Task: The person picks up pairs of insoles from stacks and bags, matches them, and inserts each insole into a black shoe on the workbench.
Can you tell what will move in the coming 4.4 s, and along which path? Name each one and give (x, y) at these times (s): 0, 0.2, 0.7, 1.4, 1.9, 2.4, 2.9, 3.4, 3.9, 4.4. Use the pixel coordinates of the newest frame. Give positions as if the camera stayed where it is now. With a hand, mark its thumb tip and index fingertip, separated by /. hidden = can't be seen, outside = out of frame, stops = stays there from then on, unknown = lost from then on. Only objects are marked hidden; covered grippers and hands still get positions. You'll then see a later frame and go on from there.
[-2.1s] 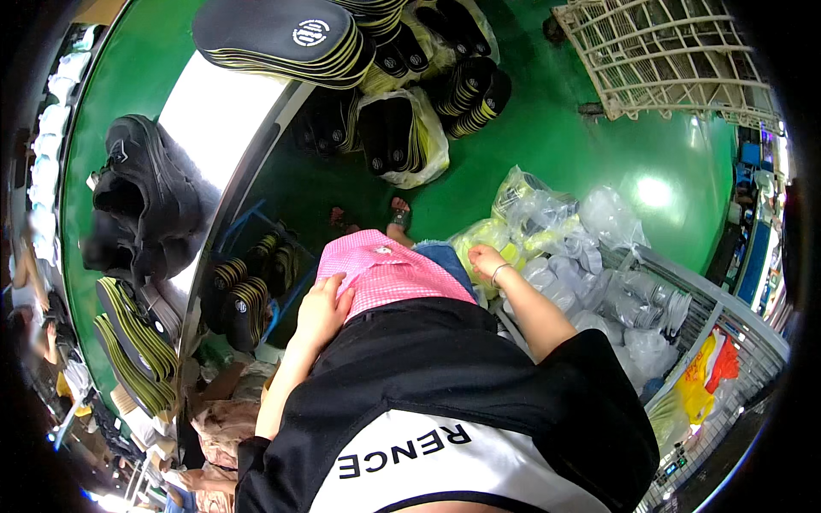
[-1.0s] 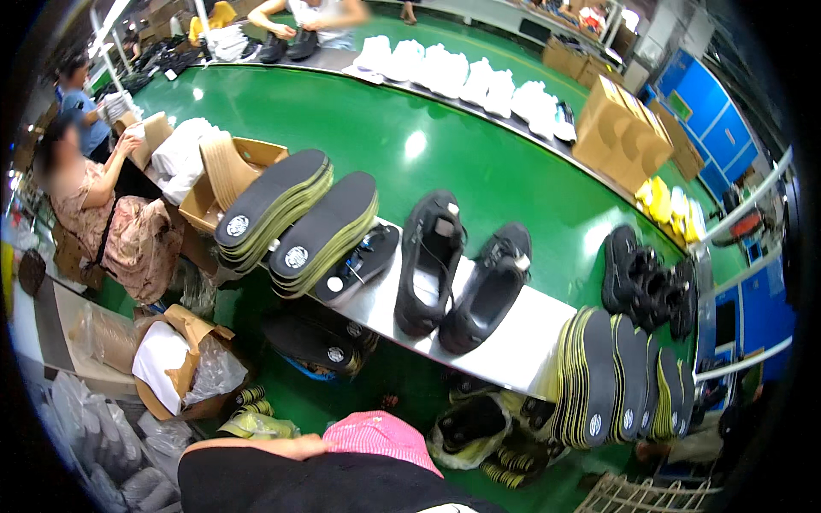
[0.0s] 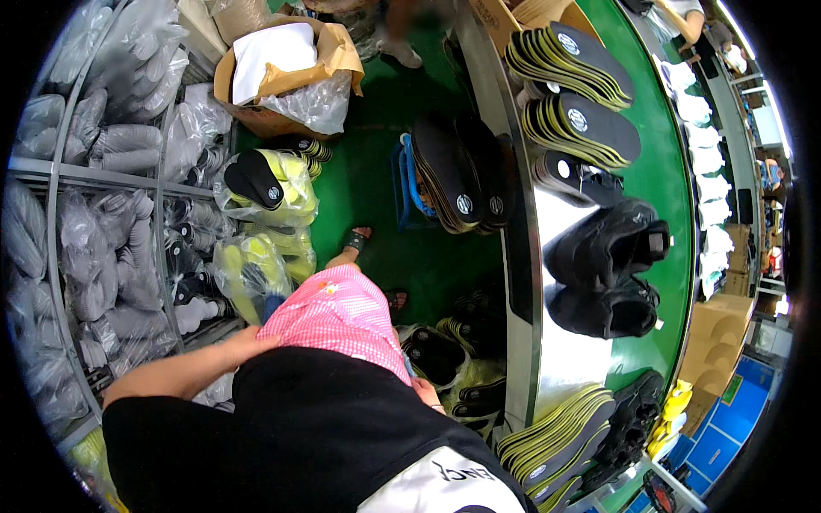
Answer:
left hand: (279, 341)/(272, 339) (274, 335)/(271, 329) (272, 228)/(267, 239) (283, 198)/(252, 207) (295, 228)/(279, 216) (300, 259)/(295, 251) (291, 254)/(299, 243) (324, 184)/(324, 179) (375, 260)/(377, 252) (390, 301)/(392, 295)
right hand: (411, 380)/(411, 379) (417, 372)/(416, 373) (374, 324)/(374, 326) (376, 330)/(373, 334) (364, 322)/(370, 328) (341, 321)/(357, 325) (339, 304)/(345, 305) (310, 294)/(313, 306) (321, 301)/(324, 309) (334, 318)/(332, 315)

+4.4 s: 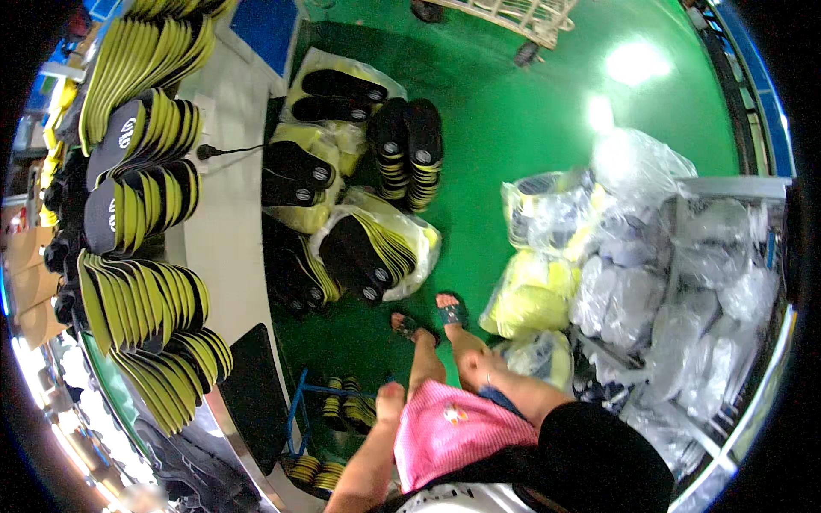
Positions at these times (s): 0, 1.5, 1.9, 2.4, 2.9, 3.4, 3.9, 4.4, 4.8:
black insole with yellow underside: (389, 131) (390, 142) (382, 151) (346, 214) (374, 160) (391, 144) (398, 146) stops
black insole with yellow underside: (423, 132) (431, 125) (440, 135) (456, 200) (452, 144) (427, 133) (432, 140) stops
left hand: (402, 388)/(399, 389) (380, 178)/(374, 179) (396, 220)/(387, 210) (373, 300)/(364, 280) (380, 211)/(375, 204) (390, 173)/(389, 177) (387, 284)/(386, 288) (365, 293)/(356, 303) (363, 296)/(361, 294)
right hand: (468, 370)/(470, 362) (434, 167)/(453, 143) (459, 206)/(469, 173) (462, 275)/(483, 234) (451, 189)/(469, 169) (423, 177)/(440, 157) (451, 234)/(456, 224) (390, 286)/(402, 272) (400, 279)/(402, 272)

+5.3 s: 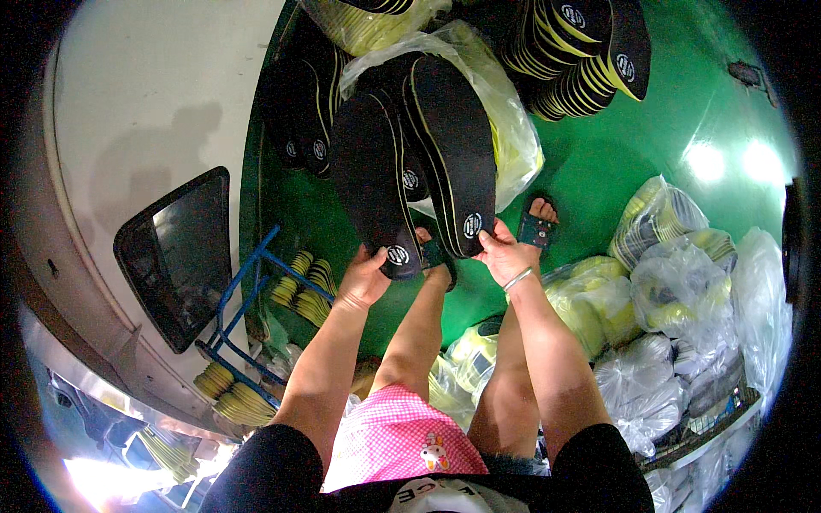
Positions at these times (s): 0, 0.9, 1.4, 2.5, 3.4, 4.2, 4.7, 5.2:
thin bunch of black insoles: (372, 180) (366, 186) (366, 190) (393, 141) stops
thin bunch of black insoles: (455, 151) (452, 154) (441, 133) (446, 137) stops
small stack of black insoles: outside outside outside outside outside outside (383, 45) hidden
small stack of black insoles: outside outside outside outside outside outside (630, 92) hidden
left hand: (385, 249)/(382, 229) (387, 262)/(396, 233) (382, 266)/(393, 245) (427, 277)/(431, 273) (425, 343)/(420, 340) outside/(361, 6) (402, 246)/(397, 194) unknown
right hand: (481, 232)/(479, 215) (477, 235)/(474, 221) (461, 194)/(472, 172) (500, 386)/(517, 364) (509, 370)/(515, 355) outside (601, 306)/(592, 252) unknown

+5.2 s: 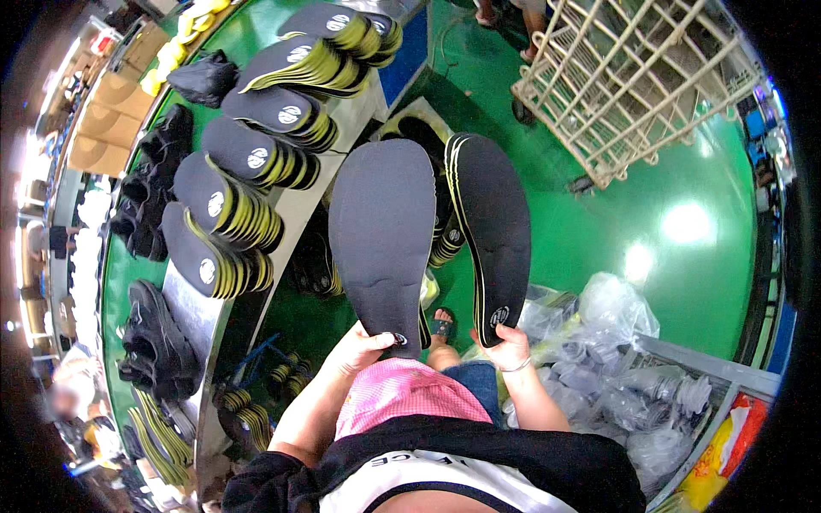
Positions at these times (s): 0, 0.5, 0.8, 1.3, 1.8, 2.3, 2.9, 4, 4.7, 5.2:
small stack of black insoles: (384, 237) (271, 297) (174, 305) (165, 218) (166, 235) stops
small stack of black insoles: (493, 231) (398, 252) (330, 262) (206, 226) (178, 242) stops
left hand: (395, 338)/(402, 311) (304, 397)/(322, 360) (222, 394)/(235, 354) (176, 237)/(192, 233) (168, 258)/(195, 247) (122, 401)/(123, 397) (177, 408)/(166, 409) (82, 350)/(79, 344) unknown
right hand: (500, 327)/(489, 307) (444, 362)/(429, 329) (407, 378)/(385, 345) (242, 256)/(241, 251) (194, 299)/(194, 262) (117, 313)/(116, 304) (129, 386)/(131, 379) (102, 317)/(99, 309) unknown

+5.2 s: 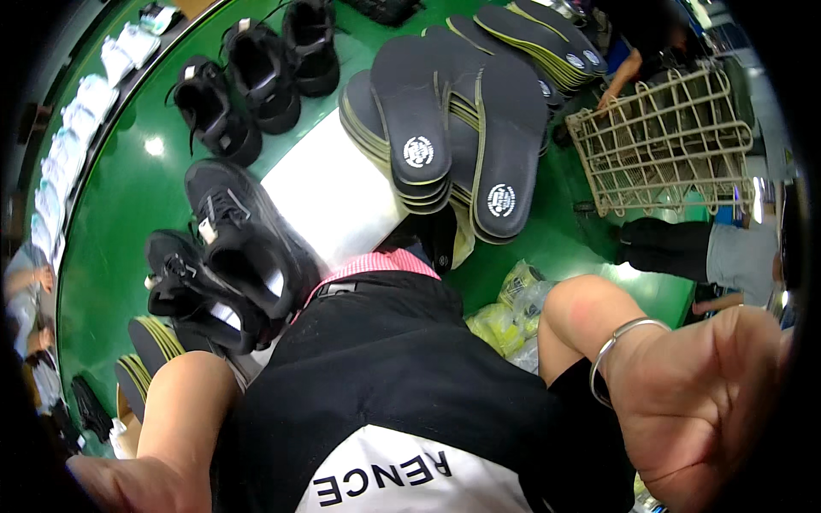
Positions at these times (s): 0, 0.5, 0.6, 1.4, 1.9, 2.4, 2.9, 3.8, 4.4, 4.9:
single black insole with yellow underside: hidden hidden hidden (247, 202) (229, 220) (257, 179) (239, 136) hidden hidden outside
black sneaker: (205, 292) (205, 292) (205, 292) (205, 292) (205, 292) (205, 274) (205, 283) (219, 291) stops
black-framed glasses: hidden hidden hidden hidden hidden hidden hidden (106, 363) (121, 383) (129, 394)

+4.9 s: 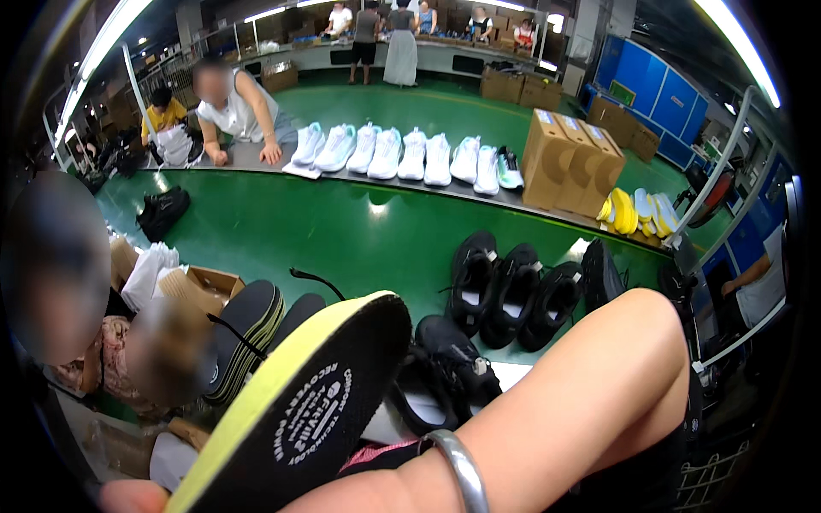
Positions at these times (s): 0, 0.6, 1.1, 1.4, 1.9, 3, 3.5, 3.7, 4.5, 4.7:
single black insole with yellow underside: (289, 410) (348, 418) (542, 315) (555, 325) (520, 411) (525, 406) (525, 406) (525, 407) (534, 381) (546, 370)
black sneaker: (421, 391) (421, 391) (421, 391) (421, 391) (421, 391) (421, 391) (421, 391) (421, 391) (402, 375) (399, 376)
black-framed glasses: (301, 327) (372, 359) (422, 353) (433, 336) (459, 365) hidden hidden hidden hidden hidden
left hand: (278, 359)/(280, 352) (323, 348)/(323, 337) (366, 348)/(368, 339) (370, 328)/(377, 317) (413, 347)/(414, 338) (361, 496)/(353, 458) unknown
right hand: (180, 484)/(117, 478) (463, 398)/(439, 371) (539, 353)/(558, 319) (543, 330)/(568, 317) (518, 405)/(538, 396) outside/(664, 506) (537, 376)/(548, 368) (514, 409)/(535, 401) (525, 391)/(560, 372) (542, 374)/(579, 364)

